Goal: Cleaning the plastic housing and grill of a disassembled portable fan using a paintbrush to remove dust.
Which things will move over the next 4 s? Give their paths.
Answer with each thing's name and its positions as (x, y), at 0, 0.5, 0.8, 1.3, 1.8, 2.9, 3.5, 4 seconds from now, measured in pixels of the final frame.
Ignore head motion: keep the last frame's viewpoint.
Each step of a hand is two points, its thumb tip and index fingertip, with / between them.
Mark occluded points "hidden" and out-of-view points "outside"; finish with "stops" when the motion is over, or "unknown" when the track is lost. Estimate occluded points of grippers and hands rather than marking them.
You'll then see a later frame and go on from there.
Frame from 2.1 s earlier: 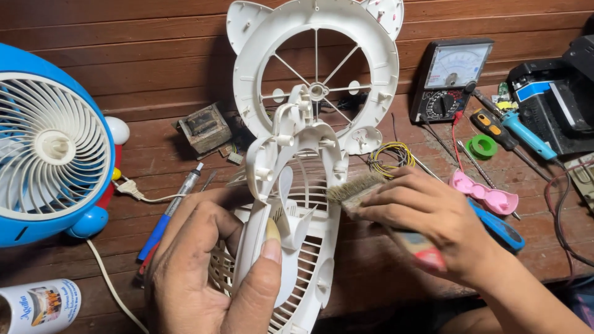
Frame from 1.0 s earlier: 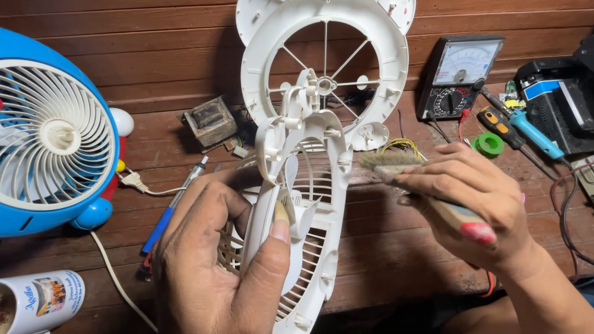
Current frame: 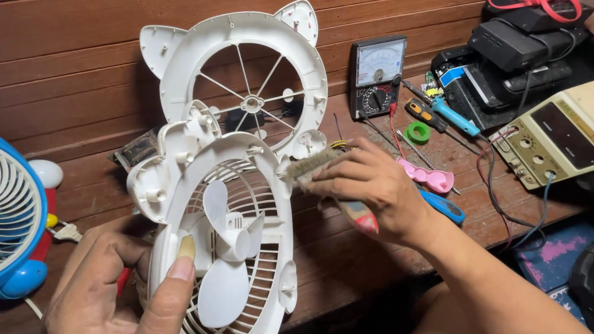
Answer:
paintbrush with red-tipped wooden handle: (334, 187) (318, 200) (323, 198) (346, 172) (292, 236) (328, 179) (326, 174) (349, 192)
white fan rear housing with grill and blades: (232, 241) (230, 243) (218, 247) (194, 254) (171, 278) (214, 252) (214, 251) (207, 255)
left hand: (185, 258)/(160, 286) (187, 260)/(163, 282) (191, 262)/(176, 277) (142, 241)/(154, 261) (137, 272)/(174, 269) (200, 257)/(171, 270) (196, 263)/(175, 274) (192, 265)/(167, 280)
right hand: (328, 200)/(305, 191) (327, 201)/(296, 201) (320, 207)/(304, 200) (339, 184)/(339, 166) (300, 262)/(291, 236) (322, 200)/(318, 173) (319, 188)/(315, 164) (337, 193)/(337, 175)

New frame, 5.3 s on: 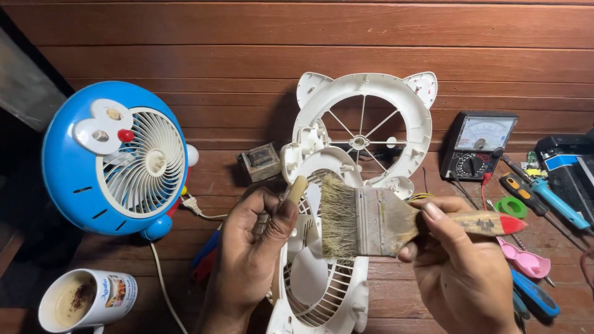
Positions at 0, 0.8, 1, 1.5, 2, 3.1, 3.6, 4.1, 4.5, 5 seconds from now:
paintbrush with red-tipped wooden handle: (413, 223) (358, 330) (378, 319) (383, 298) (401, 286) (454, 232) (431, 228) (421, 240) (384, 291) (414, 215)
white fan rear housing with grill and blades: (314, 243) (311, 240) (309, 241) (312, 240) (320, 242) (332, 247) (337, 251) (340, 249) (329, 251) (332, 240)
left hand: (290, 206)/(281, 225) (283, 202)/(278, 222) (275, 197)/(285, 198) (285, 201)/(277, 224) (297, 207)/(287, 233) (320, 221)/(330, 198) (328, 224)/(329, 228) (328, 224)/(336, 211) (312, 220)/(322, 189) (315, 215)/(311, 224)
right hand: (435, 210)/(424, 209) outside/(364, 329) (390, 331)/(370, 324) (390, 304)/(375, 305) (398, 298)/(382, 293) (454, 256)/(445, 237) (421, 232)/(422, 222) (417, 267)/(412, 251) outside/(397, 317) (421, 222)/(419, 215)

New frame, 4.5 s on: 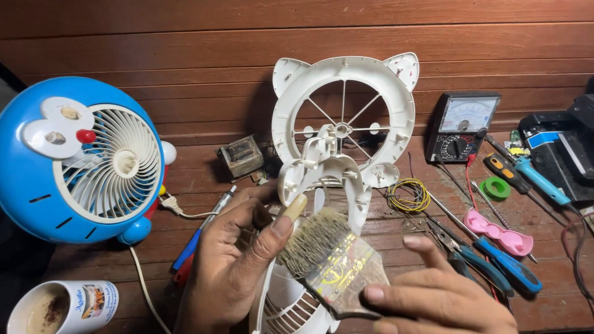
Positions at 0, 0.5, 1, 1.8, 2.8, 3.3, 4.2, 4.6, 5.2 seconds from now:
paintbrush with red-tipped wooden handle: (367, 288) (398, 205) (399, 215) (403, 225) (394, 234) (374, 271) (417, 230) (385, 268) (399, 237)
white fan rear housing with grill and blades: (306, 250) (310, 238) (308, 242) (315, 241) (319, 258) (321, 253) (322, 248) stops
left hand: (287, 220)/(299, 185) (291, 213)/(288, 222) (295, 212)/(286, 238) (305, 215)/(292, 242) (316, 227)/(299, 254) (313, 227)/(299, 252) (312, 225)/(299, 252) (305, 225)/(294, 252) (312, 221)/(304, 248)
right hand: (395, 333)/(380, 313) (404, 213)/(403, 205) (394, 210)/(392, 207) (395, 218)/(397, 225) (392, 218)/(401, 240) (368, 247)/(390, 267) (410, 227)/(414, 217) (380, 261)/(380, 261) (388, 227)/(395, 239)

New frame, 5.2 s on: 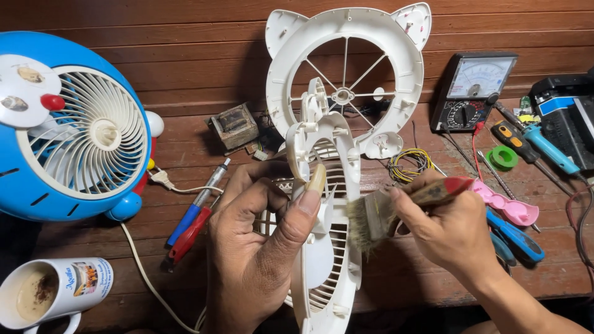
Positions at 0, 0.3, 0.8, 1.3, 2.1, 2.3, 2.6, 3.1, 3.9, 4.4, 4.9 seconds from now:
paintbrush with red-tipped wooden handle: (401, 207) (386, 218) (367, 191) (454, 200) (473, 216) (460, 216) (458, 211) (463, 219) (446, 215) stops
white fan rear housing with grill and blades: (322, 218) (322, 217) (317, 216) (315, 220) (261, 209) (258, 210) (266, 212) (304, 215) (304, 218) (307, 225) (307, 226)
left hand: (312, 191)/(304, 221) (310, 193)/(306, 212) (298, 191)/(301, 203) (302, 193)/(311, 221) (164, 168)/(177, 169) (176, 178)/(165, 170) (183, 183)/(195, 175) (221, 185)/(232, 185) (232, 197)/(240, 191) (219, 187)/(227, 198) (211, 184)/(211, 191)
right hand: (390, 197)/(397, 210) (382, 206)/(390, 220) (353, 198)/(349, 181) (459, 191)/(472, 187) (478, 197)/(467, 207) (467, 196)/(462, 211) (471, 186)/(455, 195) (459, 189)/(463, 185) (430, 189)/(452, 166) (429, 136)/(439, 125) (406, 105)/(402, 94)

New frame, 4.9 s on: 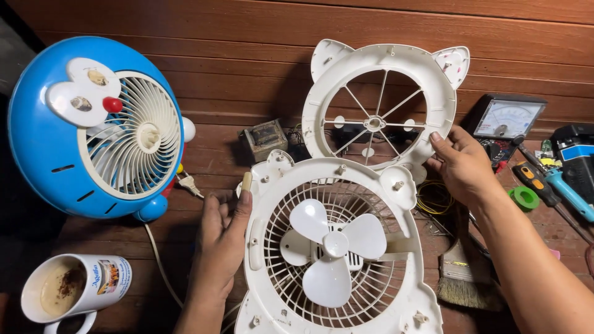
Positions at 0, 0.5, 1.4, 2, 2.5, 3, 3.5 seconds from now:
white fan rear housing with grill and blades: (332, 246) (331, 244) (340, 234) (343, 227) (358, 217) (356, 210) (353, 209)
white cat-eared fan front cover: (374, 123) (382, 119) (515, 138) (375, 197) (382, 200) (374, 195) (370, 199)
left hand: (245, 195)/(242, 201) (249, 193)/(244, 192) (244, 190)/(252, 185) (249, 190)/(261, 176) (264, 179)/(270, 169) (255, 175)/(270, 165) (252, 174)/(272, 165)
right hand: (433, 136)/(429, 125) (431, 137)/(428, 128) (527, 240)/(528, 191) (388, 308)/(381, 265) (393, 308)/(385, 267) (391, 302)/(380, 259) (397, 303)/(383, 262)

